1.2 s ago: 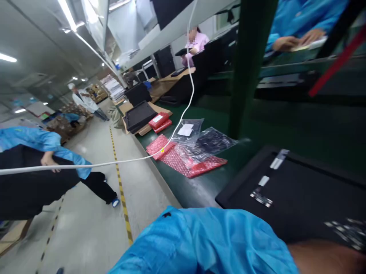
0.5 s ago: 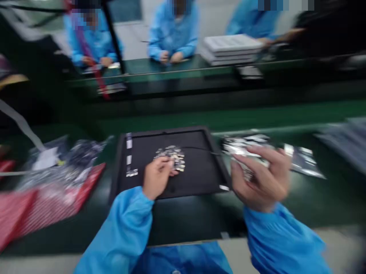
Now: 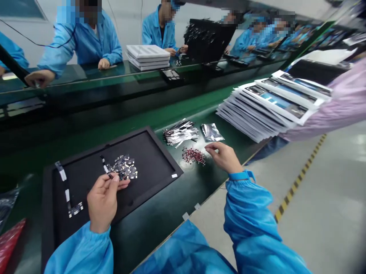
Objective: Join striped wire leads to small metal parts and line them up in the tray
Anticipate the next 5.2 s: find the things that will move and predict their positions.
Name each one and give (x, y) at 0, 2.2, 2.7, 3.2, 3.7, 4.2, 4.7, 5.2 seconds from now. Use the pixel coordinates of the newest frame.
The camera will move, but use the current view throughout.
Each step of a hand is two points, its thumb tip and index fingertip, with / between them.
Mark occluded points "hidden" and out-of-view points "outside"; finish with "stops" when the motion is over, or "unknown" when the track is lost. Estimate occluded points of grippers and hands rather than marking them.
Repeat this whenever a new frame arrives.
striped lead with small metal board attached: (108, 171) (129, 161) (138, 161) (129, 161) (99, 173) (97, 177) (100, 178) (102, 177)
tiny red-wired component: (205, 148) hidden hidden hidden (130, 181) (131, 184) stops
right hand: (207, 149)/(205, 150) (127, 176)/(125, 164) (130, 185)/(130, 173) (128, 182)/(129, 179) (133, 180)/(135, 183) (132, 182)/(135, 186) stops

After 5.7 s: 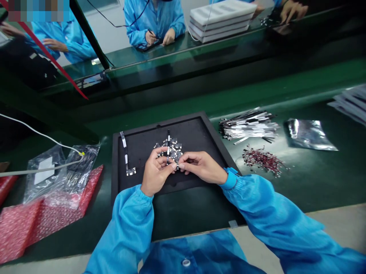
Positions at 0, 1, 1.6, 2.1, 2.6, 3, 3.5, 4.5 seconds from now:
striped lead with small metal board attached: (169, 151) (152, 155) (123, 157) stops
small metal circuit board: hidden hidden hidden hidden (156, 152) (161, 152) (167, 156) (167, 159)
black and white striped lead: hidden hidden hidden hidden hidden hidden (232, 131) (177, 160)
tiny red-wired component: (177, 167) (176, 161) (141, 165) hidden hidden hidden hidden hidden
left hand: (179, 164)/(168, 150) (165, 160)/(159, 149) (135, 167)/(128, 160) (140, 162)/(142, 157) (157, 154)/(156, 151) (166, 155)/(162, 150) (171, 157)/(167, 154) (172, 157)/(168, 152)
right hand: (178, 166)/(179, 168) (180, 161)/(178, 155) (181, 158)/(181, 161) (184, 156)/(183, 157) (204, 138)/(200, 137) (234, 128)/(232, 128) (231, 131)/(231, 131) (181, 160)/(177, 162)

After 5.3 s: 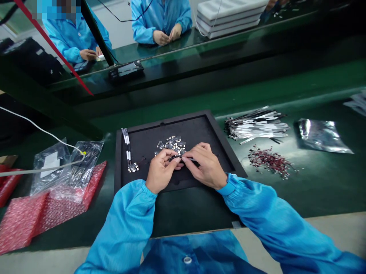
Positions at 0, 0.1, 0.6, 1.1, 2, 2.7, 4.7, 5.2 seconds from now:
tiny red-wired component: hidden hidden hidden hidden hidden hidden (260, 151) (287, 128)
right hand: (185, 158)/(184, 161) (185, 158)/(184, 161) (185, 159)/(183, 162) (185, 160)/(183, 162) (186, 161)/(184, 162) (186, 161)/(185, 163) (261, 156)/(262, 158) (294, 130)/(279, 128)

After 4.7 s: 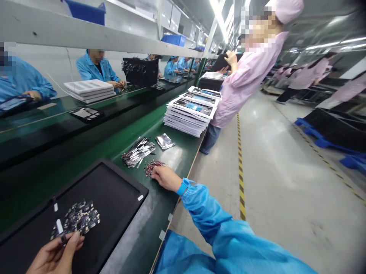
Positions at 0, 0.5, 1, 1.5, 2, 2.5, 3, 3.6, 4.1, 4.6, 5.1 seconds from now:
small metal circuit board: hidden hidden (66, 240) (75, 239) (81, 237) (78, 240) (79, 242) (82, 243) (82, 243) stops
black and white striped lead: hidden hidden (54, 223) (60, 224) (77, 220) (74, 221) (62, 232) (65, 228) (70, 225) stops
tiny red-wired component: (151, 174) (143, 161) (85, 193) (86, 237) (86, 238) (87, 239) (87, 240) (91, 241) (91, 242) (92, 240) (92, 244)
right hand: (154, 177)/(154, 178) (144, 161)/(142, 161) (85, 197)/(86, 198) (88, 239)/(77, 218) (89, 252)/(78, 237) (88, 242)/(87, 242) (92, 235)/(95, 238) (94, 238)/(98, 241) (95, 238)/(97, 241) (96, 237)/(99, 240) (96, 236)/(100, 239)

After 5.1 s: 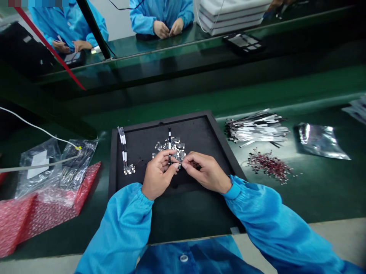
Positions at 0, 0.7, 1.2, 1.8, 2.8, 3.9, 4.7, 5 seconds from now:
black and white striped lead: (170, 142) (171, 142) (172, 142) (172, 142) (168, 146) (124, 147) stops
left hand: (179, 164)/(177, 153) (179, 165)/(173, 153) (181, 166)/(173, 152) (181, 166)/(173, 153) (175, 164)/(173, 159) (154, 158)/(156, 154) (156, 154)/(153, 152) (155, 155)/(152, 153)
right hand: (185, 165)/(186, 169) (182, 166)/(182, 169) (182, 167)/(184, 170) (182, 168)/(184, 170) (183, 165)/(181, 158) (190, 154)/(189, 155) (248, 129)/(244, 129) (239, 129)/(234, 129)

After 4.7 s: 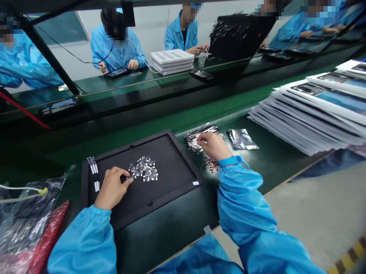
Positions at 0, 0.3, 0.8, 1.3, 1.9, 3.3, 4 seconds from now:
small metal circuit board: (129, 178) (128, 179) (140, 182) (141, 180) (138, 180) (146, 185) (146, 186)
black and white striped lead: hidden hidden (197, 142) (204, 138) (198, 133) (161, 179) (161, 180)
left hand: (131, 179)/(129, 177) (131, 180)/(128, 178) (147, 184)/(145, 181) (144, 180)/(142, 173) (142, 179)/(139, 170) (150, 187)/(152, 182) (151, 186)/(152, 184)
right hand: (199, 142)/(197, 143) (195, 143)/(192, 143) (195, 144)/(193, 143) (201, 138)/(201, 139) (200, 132)/(204, 128) (156, 183)/(149, 174) (156, 183)/(149, 176)

